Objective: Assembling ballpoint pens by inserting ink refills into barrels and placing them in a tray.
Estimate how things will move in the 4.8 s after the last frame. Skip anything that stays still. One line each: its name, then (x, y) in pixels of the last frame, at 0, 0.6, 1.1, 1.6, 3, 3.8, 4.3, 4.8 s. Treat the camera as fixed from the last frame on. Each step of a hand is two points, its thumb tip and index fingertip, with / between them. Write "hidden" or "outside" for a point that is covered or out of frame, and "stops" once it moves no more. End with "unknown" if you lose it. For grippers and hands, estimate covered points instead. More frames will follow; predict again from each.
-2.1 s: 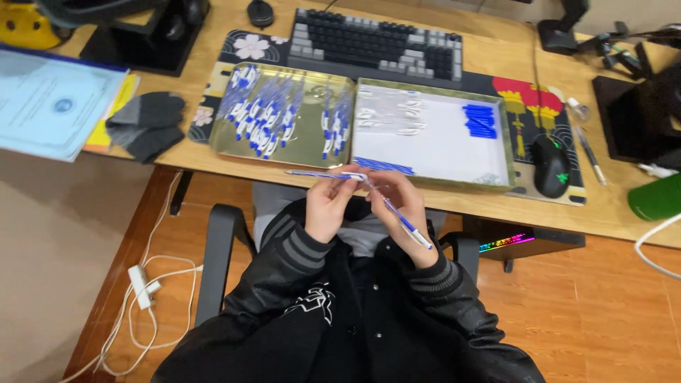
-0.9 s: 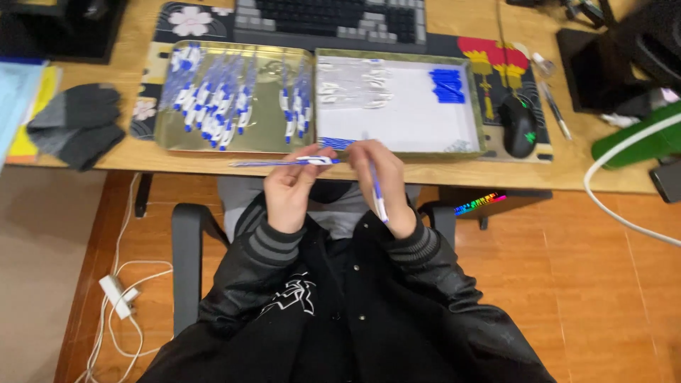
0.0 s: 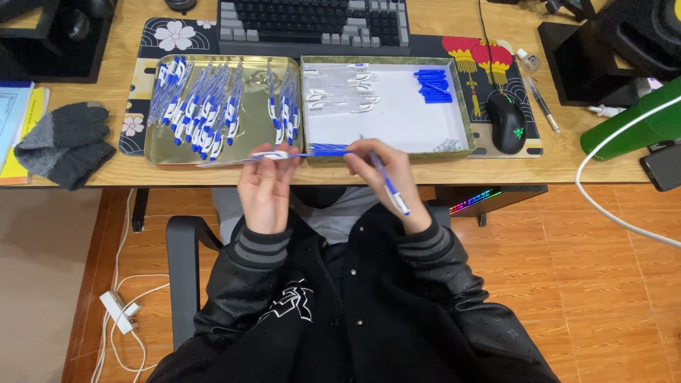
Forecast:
blue and white ballpoint pen: (388, 184) (456, 90) (445, 90) (364, 162) (349, 147) (456, 134) (459, 140) (375, 157)
clear pen barrel with white clip: (247, 159) (243, 156) (249, 152) (250, 147) (275, 107) (243, 112) (252, 114) (328, 128)
blue pen plunger: (330, 153) (452, 69) hidden hidden hidden hidden hidden hidden
thin blue ink refill: (275, 156) (272, 154) (277, 151) (314, 147) hidden hidden hidden hidden
small metal spring: hidden hidden hidden hidden (325, 119) (440, 122) (443, 137) hidden
left hand: (266, 160)/(269, 146) (264, 156)/(267, 144) (271, 153)/(276, 143) (272, 148)/(273, 133) (304, 115)/(306, 102) (277, 122)/(279, 112) (283, 124)/(284, 113) (354, 151)/(365, 145)
right hand: (342, 156)/(341, 151) (457, 71)/(462, 68) (441, 66)/(441, 65) (332, 148)/(328, 144) (322, 132)/(319, 115) (438, 122)/(440, 122) (446, 136)/(440, 135) (340, 144)/(333, 133)

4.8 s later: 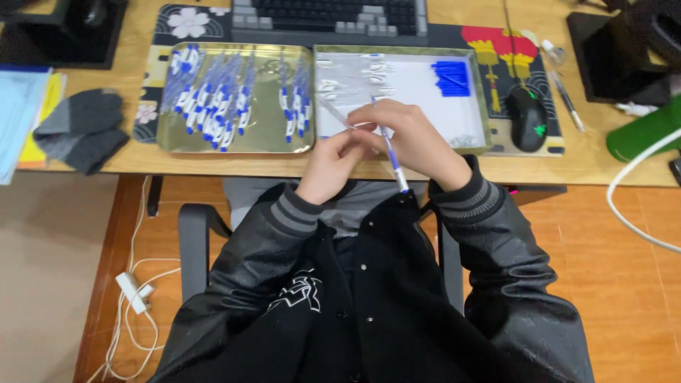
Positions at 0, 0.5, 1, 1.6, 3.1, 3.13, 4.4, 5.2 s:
blue and white ballpoint pen: (390, 151) (377, 137) (366, 129) (367, 99) (514, 124) (514, 123) (518, 119) (519, 121)
clear pen barrel with white clip: (343, 119) (333, 119) (323, 112) (344, 88) (346, 95) (346, 95) hidden hidden
clear pen barrel with white clip: (283, 86) (283, 86) (283, 86) (285, 84) (240, 123) (239, 123) (243, 133) (244, 135)
black computer mouse: (527, 117) (527, 117) (527, 117) (527, 117) (517, 107) (515, 106) (508, 111) (509, 112)
left hand: (368, 144)/(380, 139) (334, 125)/(335, 115) (307, 106)/(313, 99) (289, 110)/(287, 101) (270, 145)/(256, 121) (269, 145)/(254, 122) (258, 146)/(263, 135) (257, 146)/(261, 133)
right hand: (354, 136)/(348, 124) (357, 101)/(350, 110) (339, 120)/(338, 116) (369, 82)/(359, 82) (510, 109)/(528, 91) (508, 110)/(527, 91) (508, 111)/(516, 93) (507, 114)/(519, 93)

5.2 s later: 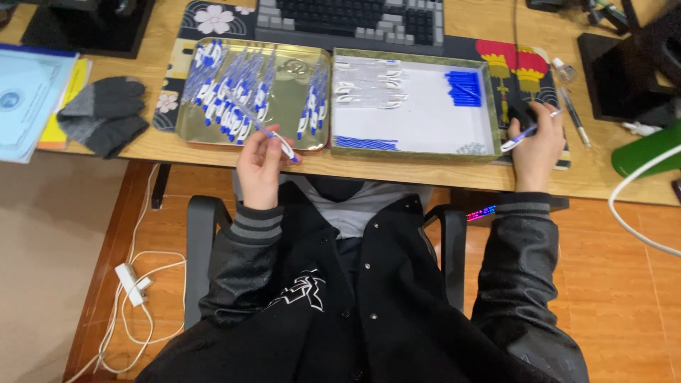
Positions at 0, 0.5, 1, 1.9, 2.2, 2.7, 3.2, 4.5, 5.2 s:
blue and white ballpoint pen: (529, 132) (544, 136) (436, 199) (436, 207) (412, 194) (418, 186) (451, 113) (390, 153) (388, 145)
clear pen barrel with white clip: (263, 129) (265, 129) (343, 138) (339, 158) (326, 157) (311, 140) (282, 128) (296, 124) (271, 122)
blue pen plunger: hidden hidden hidden hidden hidden (372, 149) (458, 93) hidden hidden
thin blue ink refill: hidden hidden hidden hidden hidden (323, 142) (317, 131) (342, 134) (357, 135)
left hand: (276, 139)/(279, 128) (284, 141)/(284, 130) (370, 154)/(367, 138) (369, 162)/(367, 148) (359, 163)/(356, 152) (330, 143)/(328, 136) (300, 132)/(297, 124) (320, 129)/(315, 119) (292, 124)/(289, 115)
right hand: (518, 124)/(530, 105) (553, 110)/(568, 99) (405, 161)/(410, 153) (403, 164)/(393, 161) (381, 155)/(374, 169) (389, 153)/(385, 154) (456, 96)/(460, 97) (366, 134)/(360, 131) (365, 142)/(363, 133)

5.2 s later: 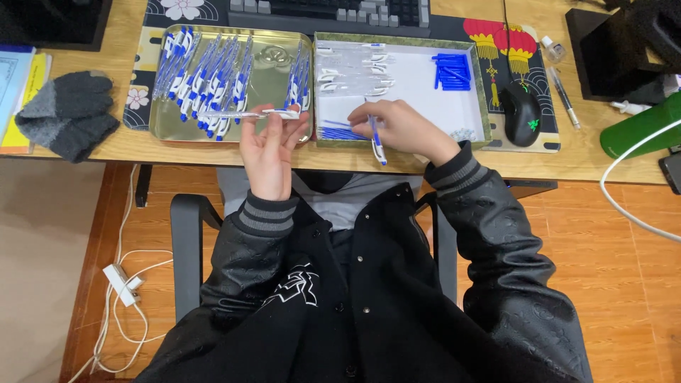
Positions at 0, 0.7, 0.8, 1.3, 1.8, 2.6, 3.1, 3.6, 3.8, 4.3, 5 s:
blue and white ballpoint pen: (376, 134) (376, 125) (375, 125) (399, 119) (477, 123) (389, 71) (373, 86) (375, 89) (380, 75) (397, 65) (521, 108)
clear pen barrel with white clip: (250, 114) (327, 78) (327, 78) (301, 74) (294, 73) (362, 58) (314, 85) (333, 47) (349, 56) stops
clear pen barrel with white clip: hidden hidden hidden hidden hidden hidden hidden hidden (292, 72) (269, 75) (240, 120)
small metal spring: hidden (357, 107) (356, 107) (387, 101) (462, 113) hidden hidden hidden hidden hidden hidden
black computer mouse: (521, 113) (521, 113) (521, 113) (521, 113) (521, 113) (521, 113) (521, 113) (521, 113) (521, 113) (521, 113) (524, 97)
left hand: (273, 116)/(269, 106) (350, 97)/(346, 87) (349, 94)/(344, 85) (329, 89)/(323, 80) (326, 91)/(321, 84) (288, 97)/(295, 82) (318, 77)/(317, 52) (326, 97)/(320, 70) (298, 100)/(289, 88) (269, 101)/(259, 70) (249, 131)/(236, 119)
right hand: (351, 132)/(349, 122) (351, 115)/(354, 107) (352, 114)/(353, 107) (387, 104)/(381, 95) (477, 111)/(460, 115) (376, 60)/(378, 59) (310, 93)/(313, 107) (339, 58)/(340, 56) (362, 65)/(368, 61) (375, 47)/(376, 47) (514, 94)/(530, 79)

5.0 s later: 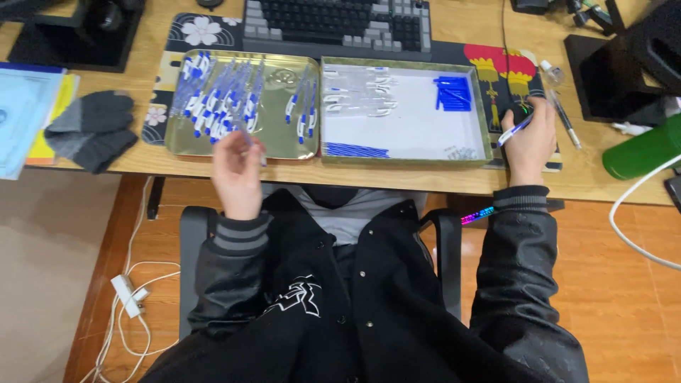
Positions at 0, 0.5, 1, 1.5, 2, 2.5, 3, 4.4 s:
blue and white ballpoint pen: (518, 128) (511, 132) (520, 188) (392, 204) (387, 203) (391, 205) (394, 205) (382, 205)
clear pen barrel with white clip: (247, 136) (253, 142) (288, 150) (317, 158) (316, 170) (322, 172) (326, 176) (281, 153)
black computer mouse: (519, 117) (515, 119) (515, 134) stops
left hand: (255, 146)/(243, 135) (262, 151)/(250, 135) (300, 160)/(304, 146) (339, 169)/(335, 154) (343, 174)/(345, 158) (343, 174)/(344, 160) (347, 179)/(348, 165) (298, 159)/(300, 147)
right hand: (511, 114)/(526, 101) (508, 121)/(517, 109) (546, 143)/(542, 120) (356, 178)/(355, 170) (350, 177)/(347, 172) (353, 179)/(349, 176) (354, 182)/(350, 181) (352, 174)/(350, 172)

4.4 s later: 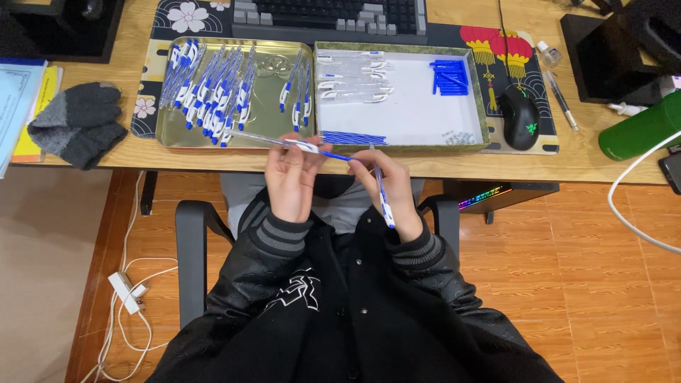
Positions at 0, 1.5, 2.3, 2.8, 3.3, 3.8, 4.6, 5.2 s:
blue and white ballpoint pen: (382, 191) (406, 158) (394, 132) (371, 139) (371, 132) (383, 131) (487, 125) (395, 84)
clear pen barrel with white clip: (277, 140) (285, 129) (238, 125) (290, 118) (320, 76) (312, 75) (295, 86) (356, 55)
thin blue ink refill: (296, 146) (331, 143) (351, 123) hidden hidden hidden hidden hidden
small metal spring: hidden hidden hidden hidden (352, 103) (358, 103) (461, 134) hidden
left hand: (294, 146)/(296, 134) (311, 138)/(311, 126) (259, 128)/(261, 118) (288, 118)/(291, 107) (339, 92)/(338, 82) (338, 91)/(335, 81) (322, 103)/(325, 93) (311, 111)/(318, 100)
right hand: (350, 161)/(348, 158) (367, 139)/(370, 140) (366, 123)/(364, 113) (336, 126)/(328, 120) (346, 114)/(349, 96) (359, 108)/(359, 101) (454, 98)/(449, 97) (366, 63)/(368, 65)

